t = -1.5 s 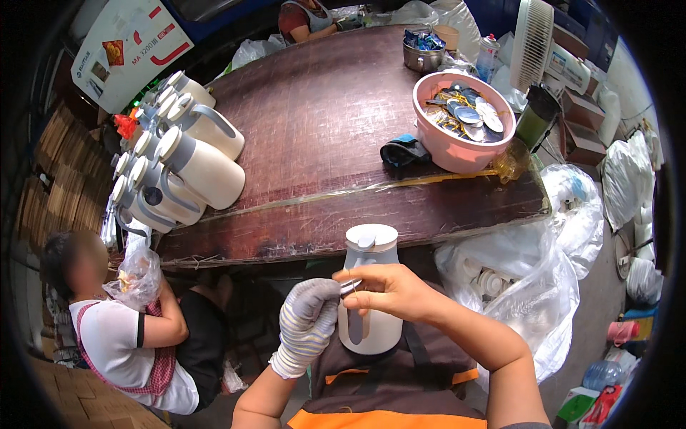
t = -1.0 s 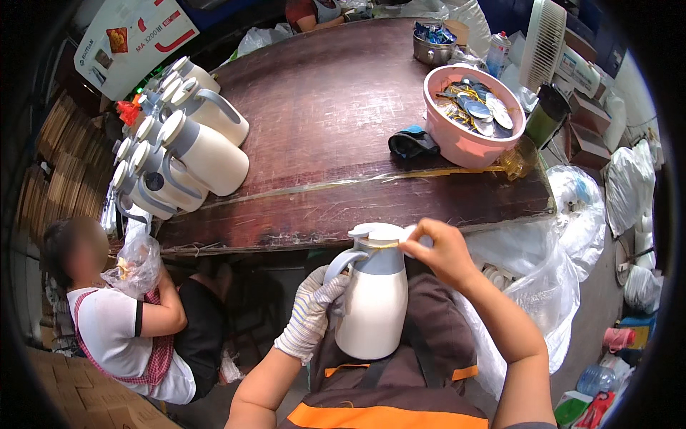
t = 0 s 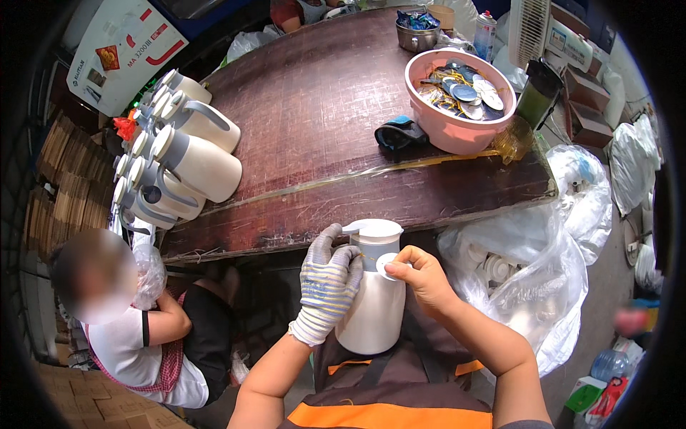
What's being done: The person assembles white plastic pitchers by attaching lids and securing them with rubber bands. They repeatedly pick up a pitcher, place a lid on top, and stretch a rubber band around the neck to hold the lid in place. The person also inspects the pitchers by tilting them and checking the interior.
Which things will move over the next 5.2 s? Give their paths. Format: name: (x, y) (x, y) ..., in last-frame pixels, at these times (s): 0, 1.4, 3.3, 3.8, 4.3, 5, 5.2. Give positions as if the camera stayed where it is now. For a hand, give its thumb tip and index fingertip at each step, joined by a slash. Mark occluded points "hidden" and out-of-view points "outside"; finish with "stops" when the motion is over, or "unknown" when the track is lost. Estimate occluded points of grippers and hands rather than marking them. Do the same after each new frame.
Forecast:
white pitcher with grey handle: (371, 295) (374, 295) (175, 190) stops
round tag with gold string: (389, 266) (415, 264) hidden hidden hidden hidden hidden
left hand: (355, 259)/(353, 249) (356, 258)/(346, 248) (231, 216)/(214, 212) (217, 225)/(216, 222) (220, 215)/(215, 213) stops
right hand: (389, 265)/(392, 267) (408, 270)/(416, 270) (417, 270)/(424, 272) (410, 271)/(416, 272) (315, 335)/(300, 324) (230, 378)/(214, 371) (229, 380)/(215, 373)

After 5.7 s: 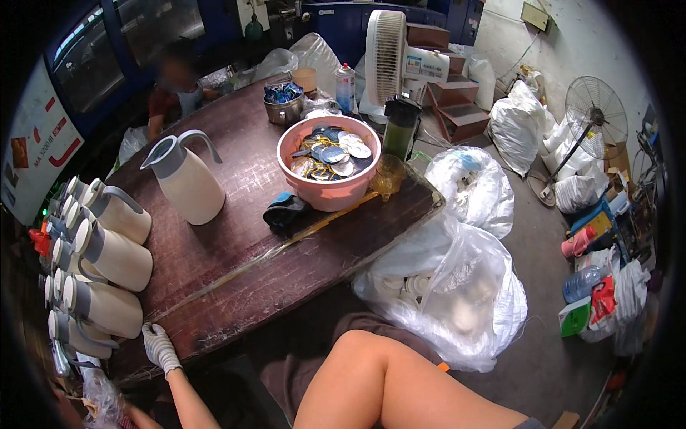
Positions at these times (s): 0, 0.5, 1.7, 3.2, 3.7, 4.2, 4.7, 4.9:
white pitcher with grey handle: (189, 182) (189, 182) (189, 182) (201, 181) (293, 324) (317, 360) (324, 350) (319, 350)
left hand: (153, 324)/(148, 324) (152, 324)/(147, 324) (152, 325)/(147, 324) (159, 324)/(158, 324) (215, 326)/(195, 300) (294, 360)/(288, 344) (322, 344)/(313, 329) (317, 342)/(308, 326)
right hand: outside outside outside (173, 185)/(172, 152) (327, 329)/(311, 310) (427, 293)/(428, 283) (434, 329)/(442, 312) (450, 336)/(454, 318)

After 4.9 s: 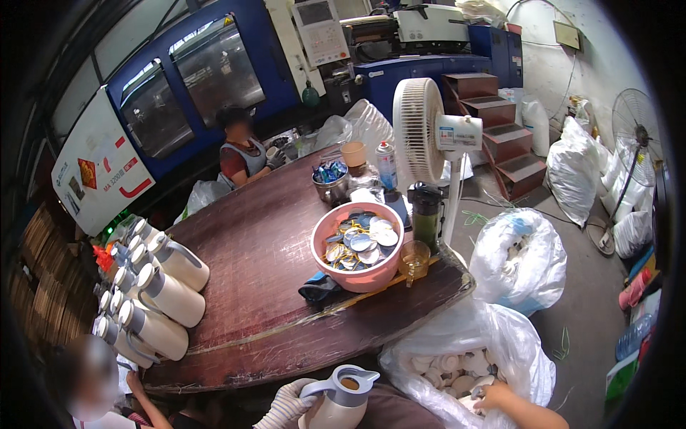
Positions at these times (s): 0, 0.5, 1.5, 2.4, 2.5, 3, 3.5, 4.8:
white pitcher with grey handle: (338, 405) (341, 402) (352, 417) (349, 413) (334, 421) (328, 427) (308, 401) (308, 403)
white pitcher lid: (479, 394) (490, 403) (357, 401) (353, 378) (343, 390) (323, 395) (286, 363) (291, 361)
round tag with gold string: hidden hidden hidden hidden hidden hidden (358, 236) (298, 398)
left hand: (322, 398)/(321, 384) (324, 398)/(324, 387) (326, 425)/(329, 406) (335, 416)/(331, 401) (322, 407)/(320, 395) outside (301, 398)/(314, 399) (295, 395)/(297, 391)
right hand: (473, 409)/(483, 391) (485, 412)/(497, 394) (345, 421)/(342, 385) (338, 389)/(342, 369) (331, 409)/(327, 384) (314, 408)/(304, 374) (366, 245)/(362, 234) (317, 393)/(319, 392)

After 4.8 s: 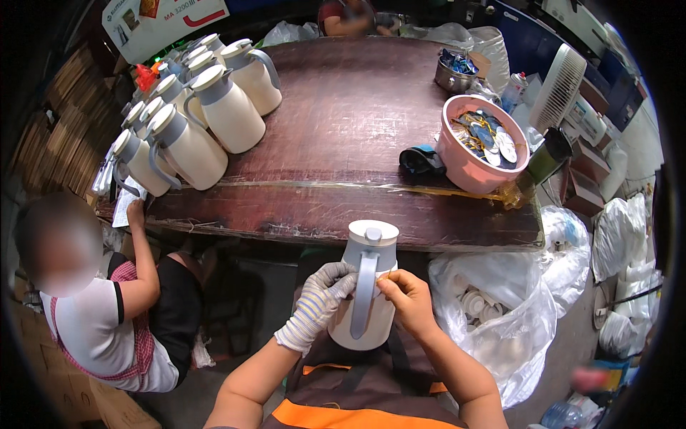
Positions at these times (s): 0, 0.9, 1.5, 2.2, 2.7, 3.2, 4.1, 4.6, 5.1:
white pitcher with grey handle: (363, 292) (363, 292) (363, 292) (363, 292) (353, 300) (345, 306) (218, 177) (232, 147) (232, 147)
white pitcher lid: (373, 232) (373, 232) (373, 232) (373, 232) (369, 242) (356, 255) (182, 138) (205, 109) (205, 109)
round tag with gold string: (354, 281) (344, 273) (332, 256) (370, 269) (386, 304) (368, 319) (205, 183) (205, 152) (205, 152)
left hand: (355, 275)/(356, 271) (347, 274)/(345, 264) (324, 259)/(323, 249) (361, 294)/(369, 273) (337, 278)/(332, 258) (328, 283)/(319, 267) (182, 180)/(165, 172) (249, 205)/(240, 198) (277, 146)/(278, 140)
right hand: (381, 282)/(380, 281) (379, 277)/(369, 275) (387, 266)/(374, 245) (364, 280)/(372, 270) (384, 298)/(391, 298) (369, 317)/(376, 317) (384, 313)/(384, 320) (403, 296)/(402, 301) (375, 225)/(375, 208)

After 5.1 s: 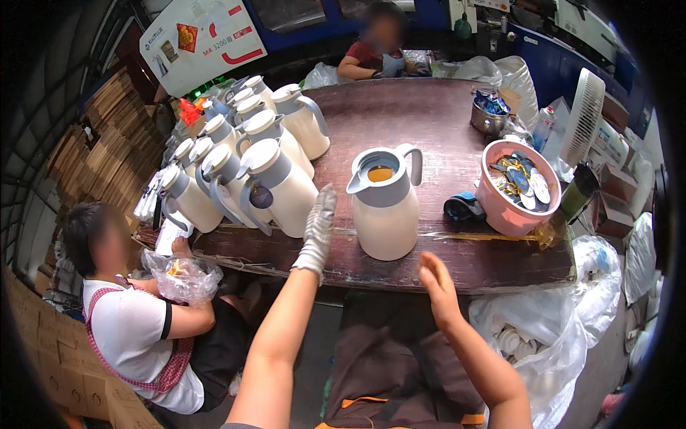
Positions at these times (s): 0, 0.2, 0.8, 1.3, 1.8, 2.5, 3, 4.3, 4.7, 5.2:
white pitcher with grey handle: (385, 207) (409, 220) (385, 363) (428, 331) (428, 334) (422, 338) (416, 331) (424, 338) (394, 342) (399, 354)
white pitcher lid: hidden hidden hidden hidden (501, 339) (478, 334) (470, 320) (455, 326) (438, 337) (424, 353)
left hand: (332, 195)/(332, 188) (364, 209)/(367, 202) (397, 298)/(398, 293) (411, 326)/(418, 313) (421, 345)/(424, 328) (450, 361)/(457, 343) (436, 342)/(438, 324) (409, 331)/(411, 317) (390, 314)/(400, 302) (392, 329)/(393, 321)
right hand: (423, 271)/(423, 255) (458, 220)/(445, 208) (507, 340)/(510, 344) (492, 334)/(513, 327) (508, 337)/(500, 315) (467, 356)/(479, 312) (450, 333)/(467, 292) (439, 322)/(452, 295) (423, 386)/(409, 349) (418, 410)/(401, 380)

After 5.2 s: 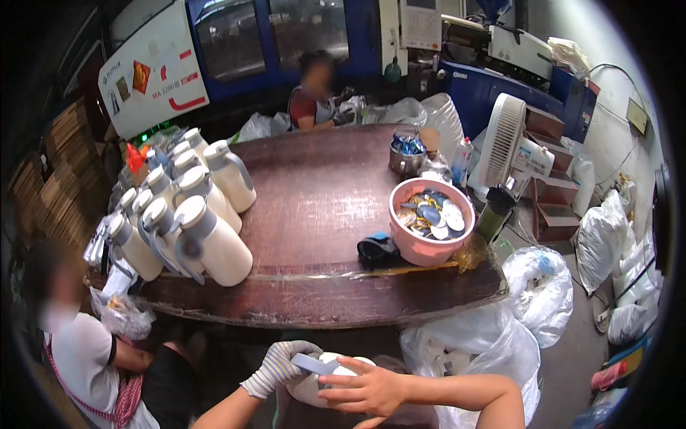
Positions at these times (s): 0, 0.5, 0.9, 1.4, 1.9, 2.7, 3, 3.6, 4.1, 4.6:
white pitcher with grey handle: (325, 381) (348, 379) (333, 358) (335, 359) (331, 359) (328, 359) (328, 359) (329, 372) (315, 379) (313, 385)
white pitcher lid: (341, 375) (360, 335) (325, 314) (326, 314) (322, 313) (324, 311) (324, 311) (334, 324) (318, 331) (313, 342)
round tag with gold string: hidden hidden hidden (434, 217) (378, 296) (298, 344) (328, 348) (377, 318) (336, 382) (274, 357)
left hand: (318, 360)/(319, 354) (368, 392)/(375, 383) (341, 360)/(350, 355) (340, 358)/(348, 355) (313, 343)/(329, 345) (295, 342)/(294, 338) (314, 363)/(319, 354) (312, 363)/(315, 362) (301, 350)/(295, 336) (295, 370)/(282, 350)
right hand: (354, 428)/(332, 404) (345, 345)/(345, 322) (430, 219)/(440, 213) (434, 211)/(440, 215) (383, 291)/(383, 291) (359, 348)/(346, 345) (324, 362)/(312, 339) (373, 326)/(372, 325) (336, 392)/(335, 387) (353, 386)/(351, 382)

